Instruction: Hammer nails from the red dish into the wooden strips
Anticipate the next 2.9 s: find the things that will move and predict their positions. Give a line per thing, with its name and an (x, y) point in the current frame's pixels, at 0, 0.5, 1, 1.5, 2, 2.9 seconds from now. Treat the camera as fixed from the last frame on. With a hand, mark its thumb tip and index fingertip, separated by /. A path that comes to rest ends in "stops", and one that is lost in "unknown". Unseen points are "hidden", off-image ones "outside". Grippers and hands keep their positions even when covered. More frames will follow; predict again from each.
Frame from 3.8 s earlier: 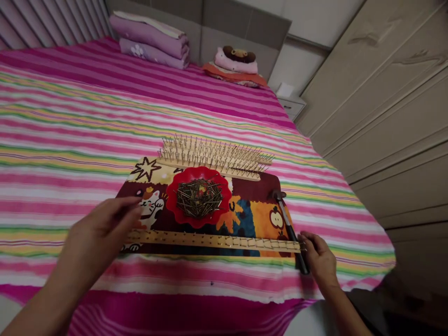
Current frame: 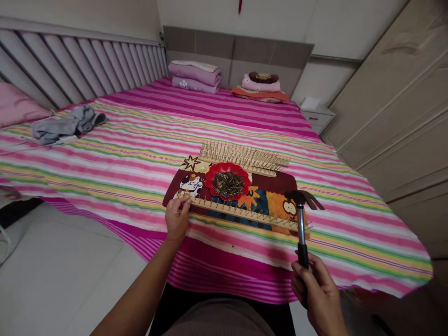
claw hammer with black grip: (302, 237) (260, 230) (253, 237) (217, 225) (214, 217) (349, 225)
right hand: (293, 260)/(298, 258) (263, 261)/(260, 248) (255, 265)/(252, 249) (222, 244)/(219, 226) (218, 243)/(216, 221) (342, 241)/(348, 232)

